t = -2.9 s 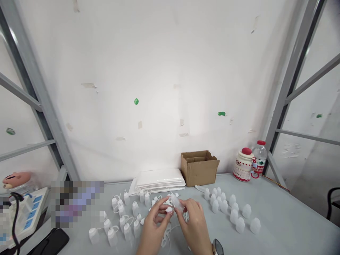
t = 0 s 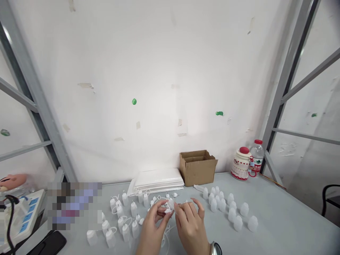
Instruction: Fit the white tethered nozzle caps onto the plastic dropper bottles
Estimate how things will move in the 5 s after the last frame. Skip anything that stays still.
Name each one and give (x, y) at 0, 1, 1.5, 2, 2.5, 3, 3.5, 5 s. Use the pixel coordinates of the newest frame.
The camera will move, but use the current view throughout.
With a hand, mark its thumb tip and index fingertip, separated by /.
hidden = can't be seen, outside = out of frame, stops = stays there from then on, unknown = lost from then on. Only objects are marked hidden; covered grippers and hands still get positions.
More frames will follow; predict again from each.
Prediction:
white tethered nozzle cap: (168, 210) (167, 210) (167, 209) (167, 209) (167, 201) (165, 204) (166, 206) (164, 204)
left hand: (169, 211)/(167, 202) (168, 211)/(166, 205) (167, 211)/(167, 206) (167, 214)/(169, 206) (162, 203)/(161, 200) stops
right hand: (180, 209)/(173, 208) (179, 209)/(174, 210) (173, 209)/(175, 211) (173, 208)/(175, 210) (171, 210)/(174, 206) (178, 212)/(173, 211) (177, 213)/(172, 211) (171, 207)/(169, 221)

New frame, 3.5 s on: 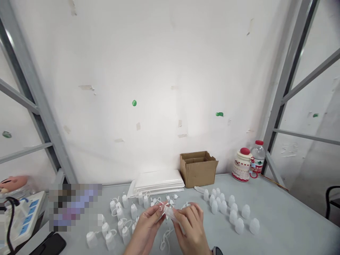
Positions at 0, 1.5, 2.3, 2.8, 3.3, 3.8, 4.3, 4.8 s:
translucent plastic dropper bottle: (172, 214) (170, 213) (171, 215) (176, 209) (176, 207) (178, 208) (175, 212) (174, 208)
white tethered nozzle cap: (166, 208) (164, 206) (164, 209) (170, 201) (169, 202) (171, 202) (168, 206) (169, 205)
left hand: (163, 206)/(166, 205) (163, 204)/(162, 203) (164, 205)/(162, 204) (170, 212)/(169, 205) (170, 210)/(167, 217) (171, 213)/(169, 219) stops
right hand: (177, 215)/(172, 213) (171, 209)/(169, 223) (168, 213)/(169, 219) (180, 201)/(177, 219) (179, 200)/(181, 216) (179, 198)/(178, 216) (177, 201)/(174, 219) (178, 202)/(178, 216)

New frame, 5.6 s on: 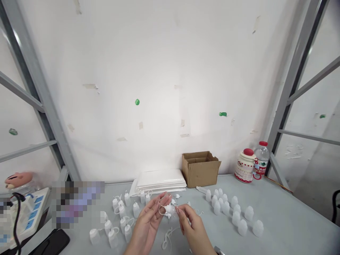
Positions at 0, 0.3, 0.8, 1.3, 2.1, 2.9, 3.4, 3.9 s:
translucent plastic dropper bottle: (174, 210) (174, 210) (175, 212) (175, 212) hidden (97, 254) stops
white tethered nozzle cap: (168, 208) (168, 208) (168, 210) (168, 209) hidden (97, 245) stops
left hand: (160, 200)/(164, 194) (161, 201)/(165, 195) (162, 201)/(165, 197) (162, 200)/(170, 200) unknown
right hand: (177, 208)/(176, 219) (178, 209)/(175, 217) (176, 214)/(175, 218) (178, 206)/(178, 220) (174, 213)/(167, 223) (198, 193)/(195, 189) (190, 202)/(184, 199) (190, 202)/(184, 204)

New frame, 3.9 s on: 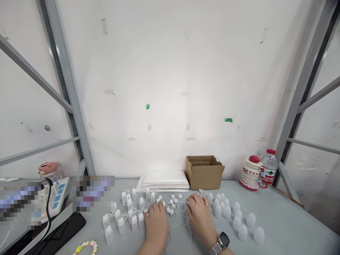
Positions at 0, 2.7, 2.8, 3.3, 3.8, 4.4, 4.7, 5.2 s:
translucent plastic dropper bottle: (203, 193) (203, 193) (203, 193) (194, 198) (182, 204) (182, 204) (184, 202) (179, 206)
left hand: (157, 215)/(161, 202) (173, 220)/(168, 202) (169, 215)/(165, 200) (161, 213)/(164, 199) (161, 213)/(166, 208) (169, 210)/(168, 212) (171, 225)/(170, 226) (169, 203)/(167, 207)
right hand: (192, 203)/(186, 204) (155, 198)/(152, 190) (167, 191)/(161, 184) (201, 190)/(198, 194) (185, 206)/(182, 203) (182, 206)/(181, 202) (182, 203)/(182, 201) (177, 207)/(175, 209)

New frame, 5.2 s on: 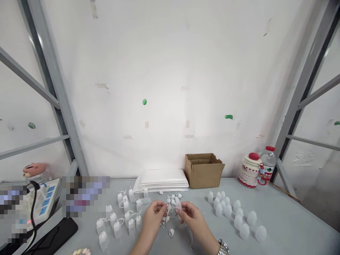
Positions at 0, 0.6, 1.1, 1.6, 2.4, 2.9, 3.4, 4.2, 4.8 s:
translucent plastic dropper bottle: (178, 206) (179, 211) (180, 210) (174, 213) (175, 212) (175, 212) (176, 212) (175, 219) (175, 217)
white tethered nozzle cap: (165, 208) (172, 206) (172, 207) (168, 204) (172, 202) (171, 205) stops
left hand: (169, 203)/(166, 207) (172, 205)/(173, 204) (174, 208)/(171, 206) (168, 201)/(169, 201) (172, 203)/(174, 201) (170, 208)/(176, 204) (171, 208)/(177, 200) (172, 207)/(180, 206) (170, 205)/(176, 200)
right hand: (177, 208)/(175, 209) (179, 208)/(176, 209) (179, 206)/(176, 209) (172, 218)/(172, 215) (173, 216)/(172, 214) (172, 217)/(173, 213) (174, 217)/(175, 219) (177, 220)/(173, 224) (177, 215)/(174, 224)

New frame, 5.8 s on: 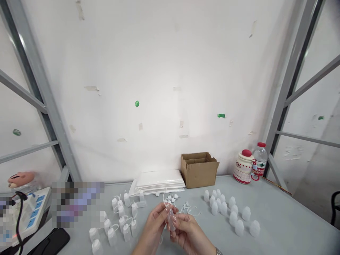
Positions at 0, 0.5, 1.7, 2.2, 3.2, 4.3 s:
translucent plastic dropper bottle: (171, 221) (172, 216) stops
left hand: (172, 205)/(176, 211) (167, 204)/(173, 204) (164, 202)/(174, 198) (165, 203)/(171, 198) (165, 208)/(171, 203) (165, 208)/(172, 202)
right hand: (172, 217)/(170, 227) (169, 217)/(168, 218) (176, 210)/(168, 219) (175, 213)/(168, 224) (171, 217)/(166, 211) (174, 215)/(168, 228)

